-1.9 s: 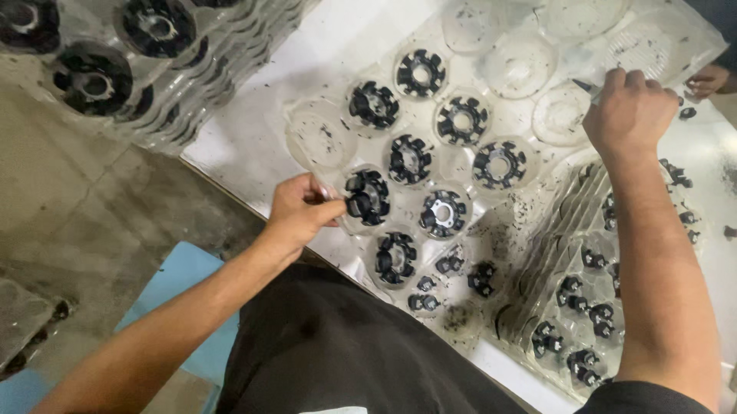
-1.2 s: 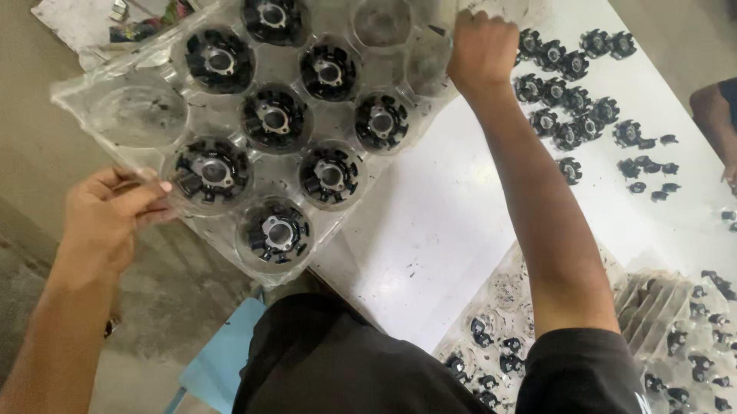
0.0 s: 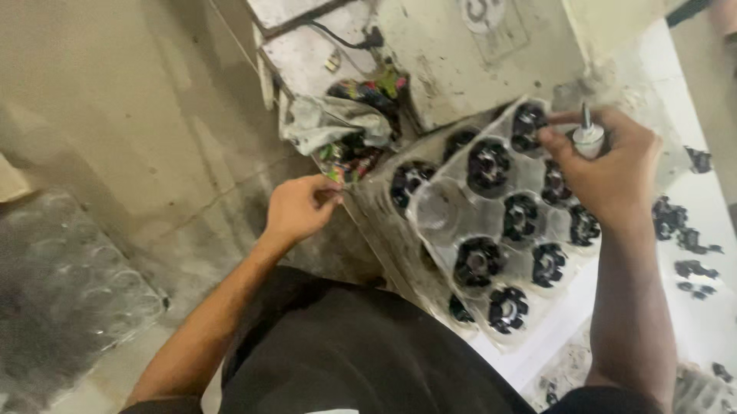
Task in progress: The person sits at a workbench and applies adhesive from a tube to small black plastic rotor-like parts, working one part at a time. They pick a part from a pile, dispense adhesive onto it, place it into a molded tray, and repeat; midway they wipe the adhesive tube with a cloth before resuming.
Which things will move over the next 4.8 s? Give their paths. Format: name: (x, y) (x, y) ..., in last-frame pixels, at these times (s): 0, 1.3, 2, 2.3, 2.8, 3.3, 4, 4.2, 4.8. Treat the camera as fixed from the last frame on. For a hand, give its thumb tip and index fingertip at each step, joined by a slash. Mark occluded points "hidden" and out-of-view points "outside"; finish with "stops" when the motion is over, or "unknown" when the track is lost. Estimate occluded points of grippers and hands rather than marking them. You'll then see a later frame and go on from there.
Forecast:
white and blue adhesive tube: (588, 138) (416, 116) (394, 98) (394, 93) (390, 86) (393, 126) (376, 92) (376, 99) (367, 97)
multicolored cloth rag: (351, 159) (397, 93) (383, 69) (391, 22) (412, 7) (432, 31) (402, 26) (400, 24) (394, 21)
left hand: (344, 203)/(344, 192) (387, 87)/(396, 78) (380, 69)/(389, 61) (398, 19)/(404, 20) outside (427, 30)/(434, 21) (420, 12)/(419, 15) (417, 11)/(414, 14) (409, 10)/(408, 16)
right hand: (546, 135)/(561, 126) (398, 108)/(426, 100) (372, 81)/(396, 76) (396, 109)/(404, 105) (399, 117)/(420, 105) (394, 130)/(412, 124) (370, 125)/(368, 120) (375, 116)/(362, 120) (375, 115)/(370, 130)

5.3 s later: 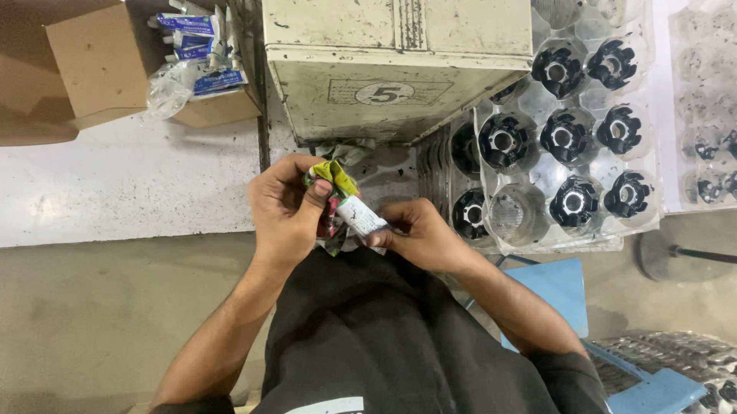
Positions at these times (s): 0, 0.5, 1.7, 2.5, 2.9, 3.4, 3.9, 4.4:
white and blue adhesive tube: (359, 216) (362, 218) (353, 224) (378, 236) (370, 218) (379, 216) (385, 229) (403, 206)
multicolored cloth rag: (330, 195) (329, 192) (319, 185) (343, 174) (334, 175) (382, 174) (372, 174) (365, 192)
left hand: (330, 180)/(330, 172) (326, 174)/(327, 169) (314, 168)/(321, 165) (330, 144)/(351, 156) (323, 139)/(335, 145) (373, 164)/(376, 164) (377, 142)/(385, 149) (359, 192)/(353, 178)
right hand: (370, 240)/(372, 237) (377, 219)/(369, 236) (374, 248)/(370, 252) (405, 281)/(403, 281) (399, 261)/(398, 260) (383, 244)/(393, 251) (390, 283)/(387, 272) (411, 228)/(434, 186)

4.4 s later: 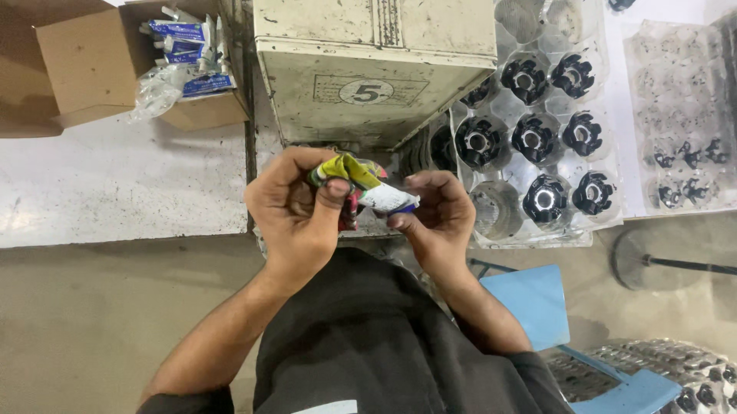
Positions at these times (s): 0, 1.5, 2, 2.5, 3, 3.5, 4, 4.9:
white and blue adhesive tube: (385, 199) (372, 214) (376, 213) (388, 203) (379, 198) (371, 200) (367, 212) (511, 218)
multicolored cloth rag: (348, 178) (321, 210) (321, 200) (315, 176) (328, 179) (329, 187) (321, 200) (300, 185)
left hand: (341, 176)/(337, 165) (319, 192)/(317, 192) (317, 178)/(319, 181) (300, 167)/(298, 159) (311, 174)/(312, 176) (329, 187)/(325, 179) (318, 199)/(319, 196) (292, 182)/(280, 141)
right hand: (392, 219)/(413, 180) (393, 228)/(401, 210) (388, 233)/(397, 223) (401, 215)/(405, 198) (393, 208)/(394, 194) (377, 213)/(384, 196) (377, 222)/(387, 213) (505, 238)/(506, 205)

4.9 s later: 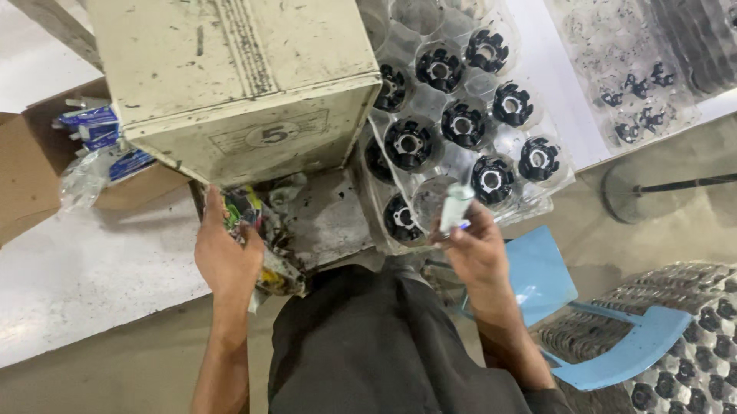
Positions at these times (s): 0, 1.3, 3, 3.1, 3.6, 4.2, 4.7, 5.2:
large clear tray of black rotors: (449, 92) (438, 90) (465, 70) (465, 70) (358, 108) (408, 102) hidden hidden
white and blue adhesive tube: (456, 209) (529, 119) (561, 126) (565, 126) (575, 130) (661, 95) (719, 88) (719, 127)
multicolored cloth rag: (251, 230) (287, 221) hidden hidden hidden hidden hidden hidden
small black plastic part: hidden hidden hidden hidden hidden hidden (602, 101) (572, 116)
left hand: (240, 230)/(216, 195) (358, 227)/(350, 225) (454, 167)/(450, 157) (505, 104)/(506, 88) (440, 62)/(437, 16) (443, 65)/(446, 21) (576, 101)/(587, 90) (560, 117)/(564, 116)
right hand: (455, 231)/(449, 197) (528, 126)/(520, 120) (569, 132)/(557, 126) (571, 133)/(560, 127) (580, 136)/(570, 131) (666, 98)/(657, 95) (725, 91)/(716, 88) (725, 130)/(715, 129)

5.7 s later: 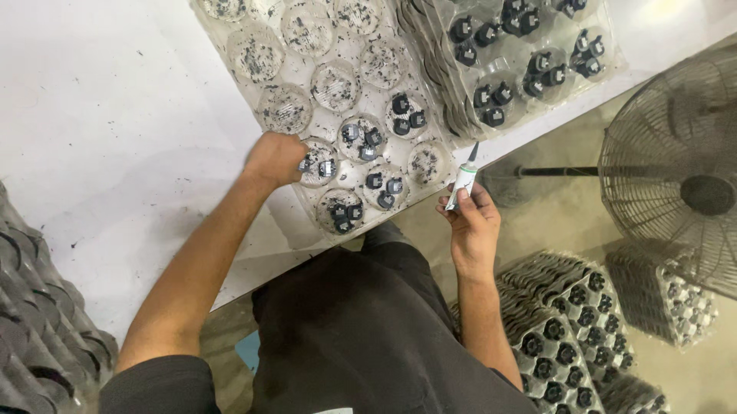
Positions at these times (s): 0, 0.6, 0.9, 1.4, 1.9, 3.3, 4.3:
white and blue adhesive tube: (463, 184) (515, 112) (516, 101) (511, 94) (495, 95) (420, 142) (408, 140)
small black plastic part: (303, 166) (323, 172) (306, 170) (280, 167) (254, 164) (310, 148) (324, 137)
left hand: (292, 174)/(291, 163) (328, 183)/(323, 169) (362, 187)/(356, 175) (356, 175)/(350, 166) (256, 171)/(243, 158) (326, 158)/(296, 124) (338, 152)/(308, 117)
right hand: (465, 193)/(462, 182) (518, 123)/(509, 107) (521, 110)/(511, 97) (518, 101)/(507, 90) (503, 102)/(493, 91) (428, 154)/(451, 135) (418, 140)/(439, 137)

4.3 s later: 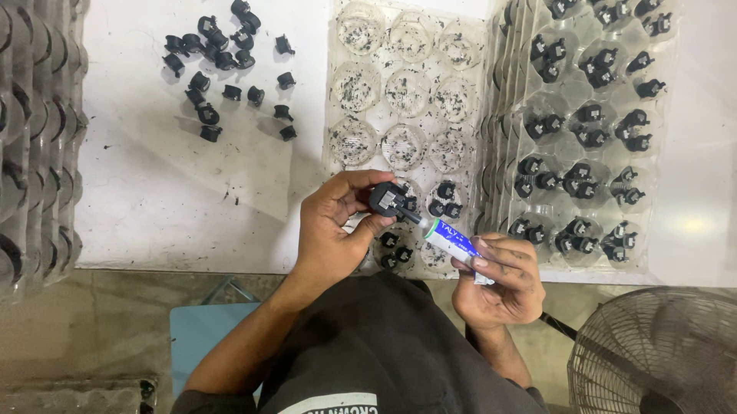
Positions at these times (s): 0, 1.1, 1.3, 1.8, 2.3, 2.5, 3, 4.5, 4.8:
white and blue adhesive tube: (454, 243) (454, 241) (452, 240) (486, 236) (492, 241) (492, 245) (473, 237) (464, 253) (465, 254)
small black plastic part: (387, 199) (399, 215) (393, 214) (336, 210) stops
small black plastic part: (288, 132) (288, 132) (288, 132) (288, 132) (288, 132) (289, 133) (283, 141) (418, 212) (415, 210)
left hand: (390, 217)/(385, 178) (386, 224)/(403, 202) (379, 222)/(399, 204) (339, 218)/(326, 206) (329, 189)/(314, 186) (293, 136)/(274, 139) (289, 144)/(272, 139) (405, 224)/(407, 186) (405, 224)/(409, 182)
right hand: (461, 247)/(481, 258) (462, 250)/(484, 259) (460, 249)/(480, 255) (489, 248)/(516, 251) (498, 256)/(523, 256) (497, 258)/(522, 258) (482, 254)/(502, 245) (476, 262)/(491, 277) (478, 263)/(492, 277)

